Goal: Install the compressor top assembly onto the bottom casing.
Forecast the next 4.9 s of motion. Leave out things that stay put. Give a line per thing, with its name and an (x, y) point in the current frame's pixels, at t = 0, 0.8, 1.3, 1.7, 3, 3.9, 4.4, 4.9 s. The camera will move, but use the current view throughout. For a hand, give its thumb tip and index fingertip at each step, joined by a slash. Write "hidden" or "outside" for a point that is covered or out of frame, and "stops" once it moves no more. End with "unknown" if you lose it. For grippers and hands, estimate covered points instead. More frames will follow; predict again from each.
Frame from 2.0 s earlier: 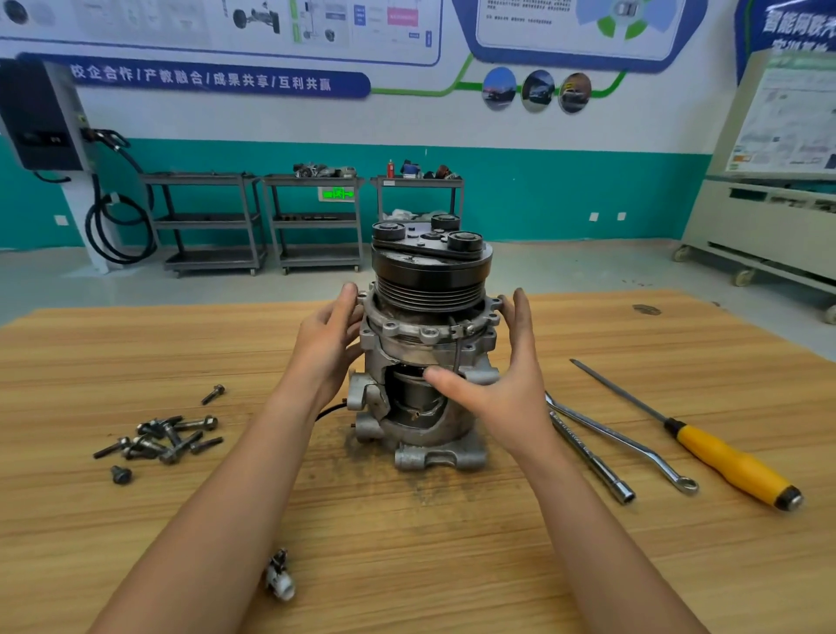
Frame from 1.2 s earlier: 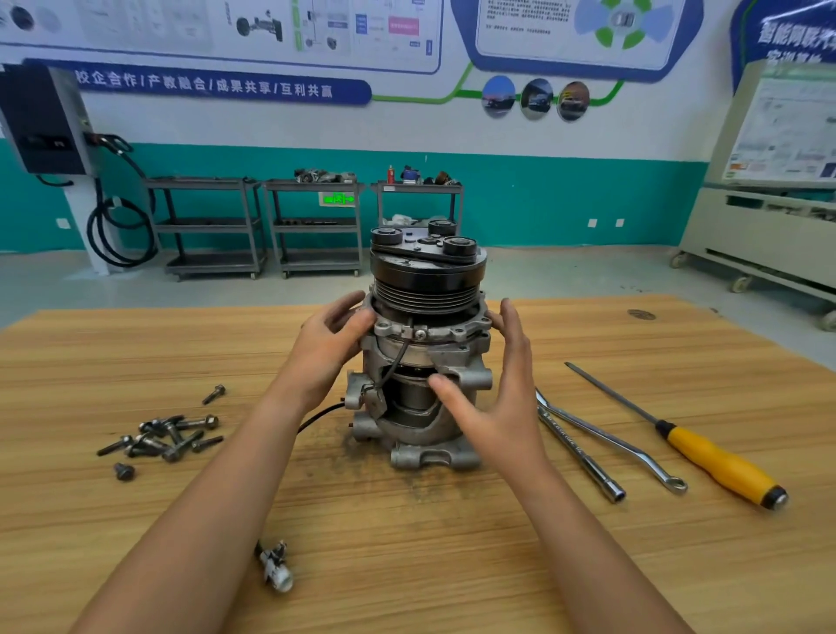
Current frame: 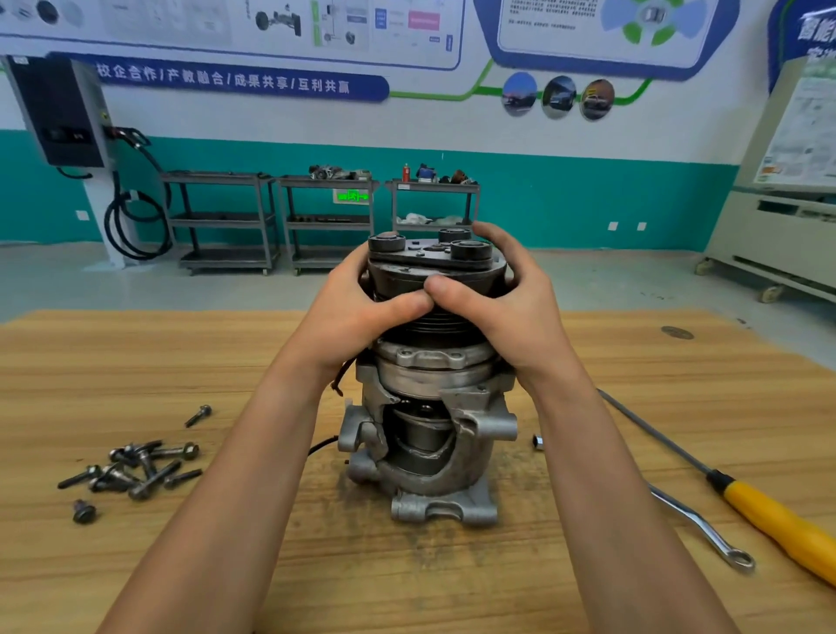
left hand: (432, 304)/(420, 252) (438, 321)/(413, 242) (448, 318)/(419, 231) (436, 320)/(408, 242) (432, 303)/(417, 222) (413, 364)/(393, 276) (391, 357)/(401, 318) (377, 353)/(384, 309)
right hand: (424, 286)/(459, 224) (437, 309)/(458, 242) (448, 304)/(475, 248) (437, 310)/(462, 245) (410, 288)/(470, 208) (446, 312)/(453, 263) (472, 437)/(505, 282) (464, 415)/(483, 273)

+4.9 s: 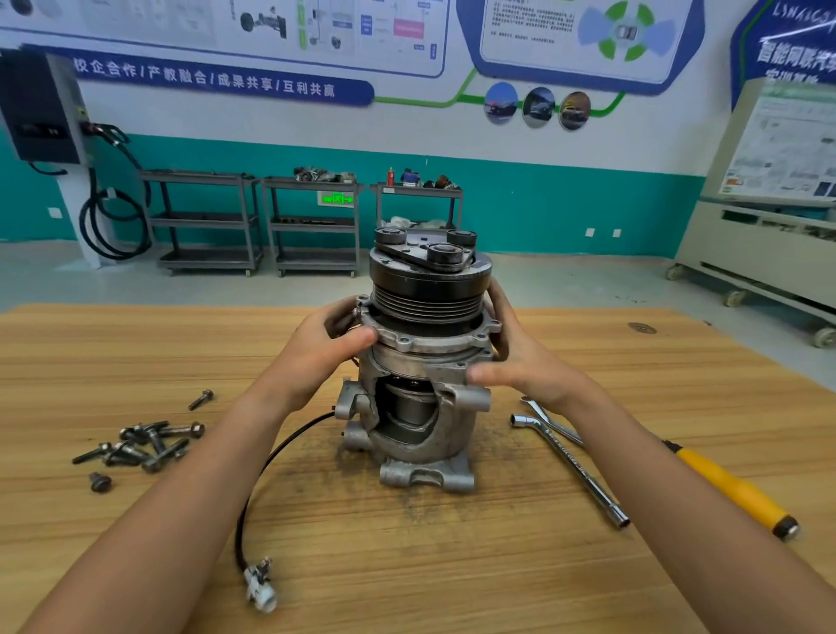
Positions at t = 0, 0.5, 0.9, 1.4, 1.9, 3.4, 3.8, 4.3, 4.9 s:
left hand: (375, 335)/(380, 298) (358, 304)/(360, 307) (372, 299)/(379, 305) (390, 333)/(373, 293) (377, 325)/(373, 305) (341, 307)/(351, 308) (353, 291)/(351, 310) (372, 330)/(357, 302) (348, 308)/(354, 313)
right hand: (453, 378)/(468, 267) (430, 429)/(495, 285) (440, 408)/(490, 331) (430, 406)/(529, 303) (434, 401)/(483, 312) (459, 378)/(483, 275) (459, 377)/(495, 292) (453, 375)/(486, 303) (473, 381)/(484, 324)

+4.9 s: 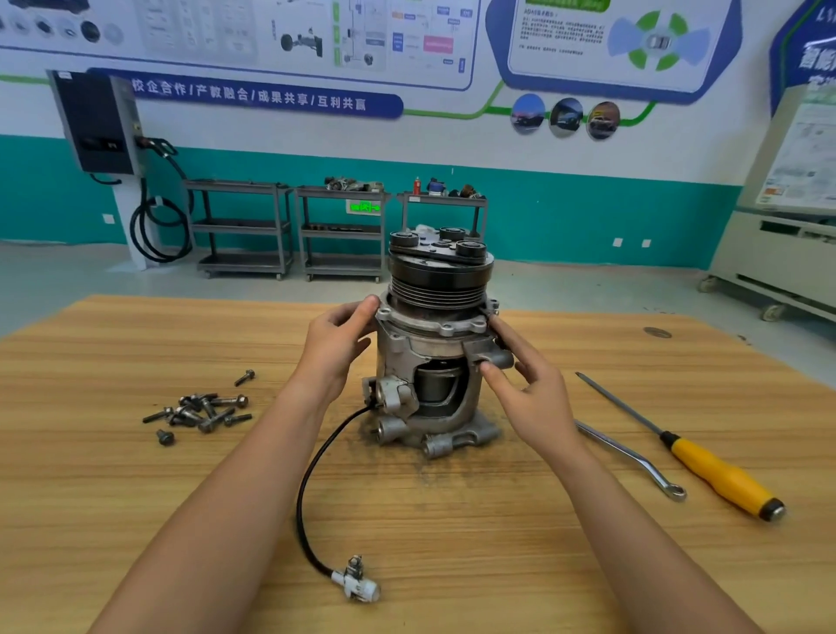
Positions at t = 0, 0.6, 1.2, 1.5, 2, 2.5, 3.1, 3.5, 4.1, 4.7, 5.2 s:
yellow-handled screwdriver: (690, 454) (690, 454) (690, 454) (690, 454) (690, 454) (690, 454) (690, 454) (690, 454) (692, 221) (441, 121) (408, 128)
left hand: (373, 298)/(379, 304) (377, 292)/(378, 305) (385, 284)/(392, 284) (384, 283)/(392, 297) (379, 282)/(403, 310) (370, 272)/(384, 293) (379, 337)/(375, 339) (387, 276)/(386, 261) (352, 328)/(362, 324) (282, 303)/(306, 298) (415, 69)/(423, 87)
right hand: (480, 364)/(490, 312) (458, 347)/(501, 289) (456, 344)/(496, 289) (453, 347)/(488, 293) (446, 370)/(485, 297) (476, 348)/(494, 303) (452, 279)/(449, 268) (563, 310)/(553, 304) (702, 155)/(682, 198) (452, 9)/(451, 57) (417, 123)/(396, 153)

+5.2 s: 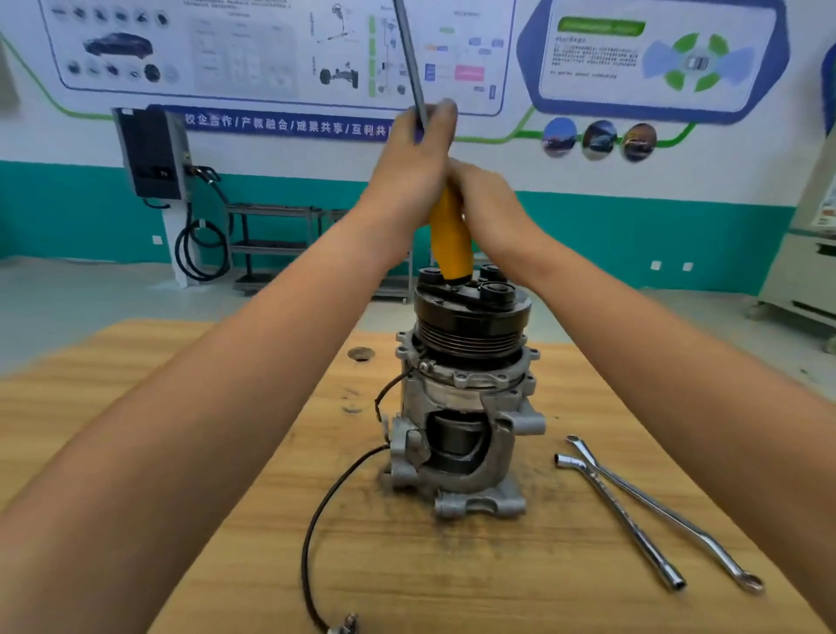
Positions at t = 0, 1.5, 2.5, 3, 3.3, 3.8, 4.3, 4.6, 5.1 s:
yellow-handled screwdriver: (435, 163) (319, 196) (684, 143) (631, 201) (636, 231) (715, 321) (727, 429) (727, 483) (761, 509)
left hand: (445, 98)/(454, 117) (287, 155)/(350, 201) (313, 298)/(339, 293) (299, 347)/(323, 348) (313, 351)/(334, 353) (407, 344)/(428, 343) (400, 335)/(425, 349) (403, 333)/(430, 347) (404, 334)/(433, 339)
right hand: (447, 154)/(423, 187) (471, 271)/(510, 240) (718, 73)/(670, 153) (665, 130)/(624, 200) (672, 165)/(626, 225) (762, 258)/(703, 294) (691, 374)/(681, 403) (685, 448)/(697, 468) (495, 376)/(506, 332)

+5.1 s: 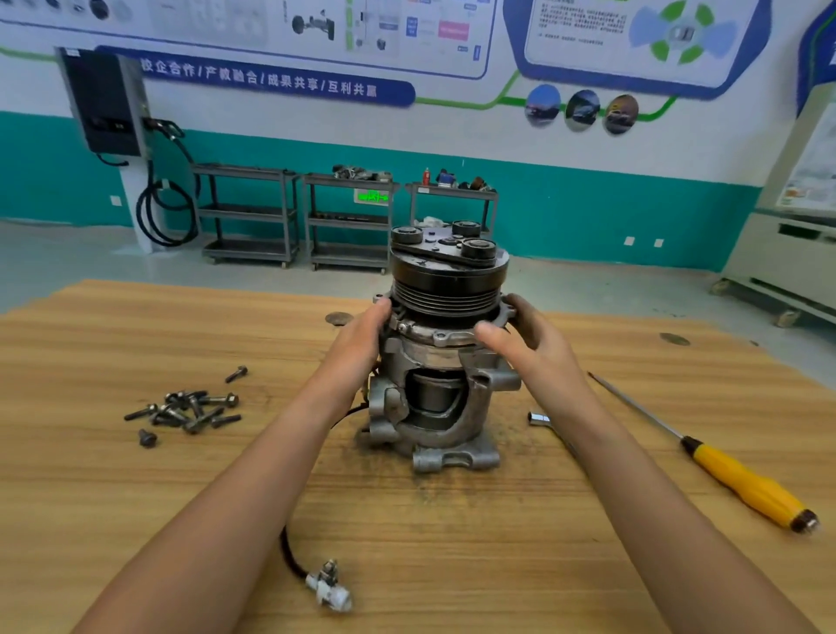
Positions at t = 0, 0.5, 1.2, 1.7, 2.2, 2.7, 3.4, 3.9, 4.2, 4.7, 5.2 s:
compressor top assembly with black pulley: (447, 284) (447, 283) (449, 280) (462, 208) (448, 263) (448, 266) (452, 281) stops
left hand: (382, 293)/(412, 300) (379, 285)/(394, 313) (453, 297)/(436, 241) (421, 193)/(451, 180) (437, 237)/(466, 231) (446, 243)/(492, 238) (421, 276)/(475, 257) (443, 320)/(425, 214) (454, 295)/(436, 213) (458, 284)/(437, 228) (456, 287)/(438, 233)
right hand: (474, 331)/(485, 290) (453, 372)/(502, 303) (450, 292)/(459, 235) (425, 166)/(495, 138) (429, 239)/(483, 199) (438, 254)/(473, 219) (452, 273)/(492, 224) (448, 314)/(456, 237) (448, 289)/(464, 241) (440, 302)/(476, 234) (435, 297)/(473, 237)

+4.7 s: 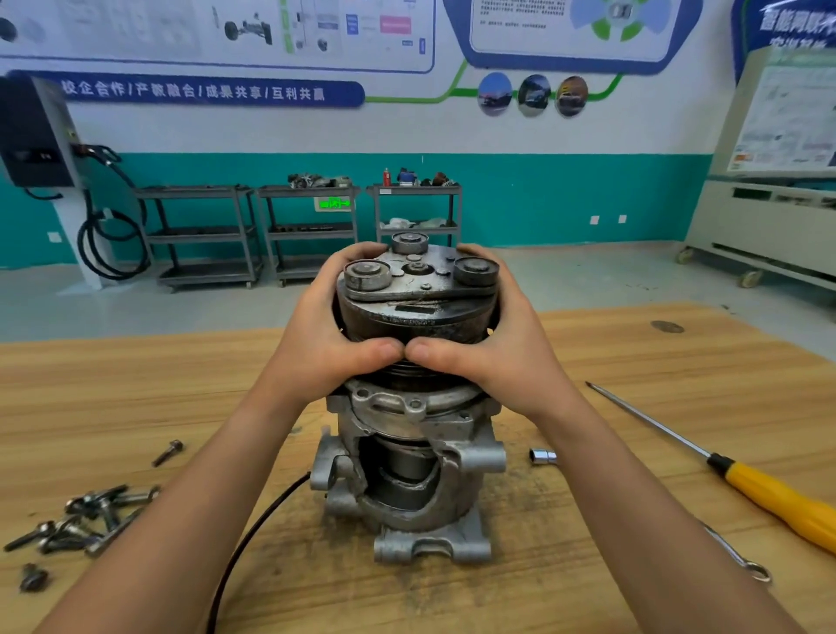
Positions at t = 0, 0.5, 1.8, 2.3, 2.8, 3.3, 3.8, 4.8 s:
left hand: (422, 332)/(389, 249) (420, 335)/(392, 254) (352, 366)/(370, 346) (331, 331)/(343, 338) (332, 327)/(336, 338) (315, 333)/(341, 339) (320, 332)/(339, 347) (341, 357)/(330, 340)
right hand: (401, 355)/(440, 252) (393, 351)/(437, 255) (417, 470)/(493, 349) (453, 435)/(459, 375) (443, 442)/(446, 383) (435, 433)/(500, 331) (442, 445)/(469, 318) (476, 421)/(484, 350)

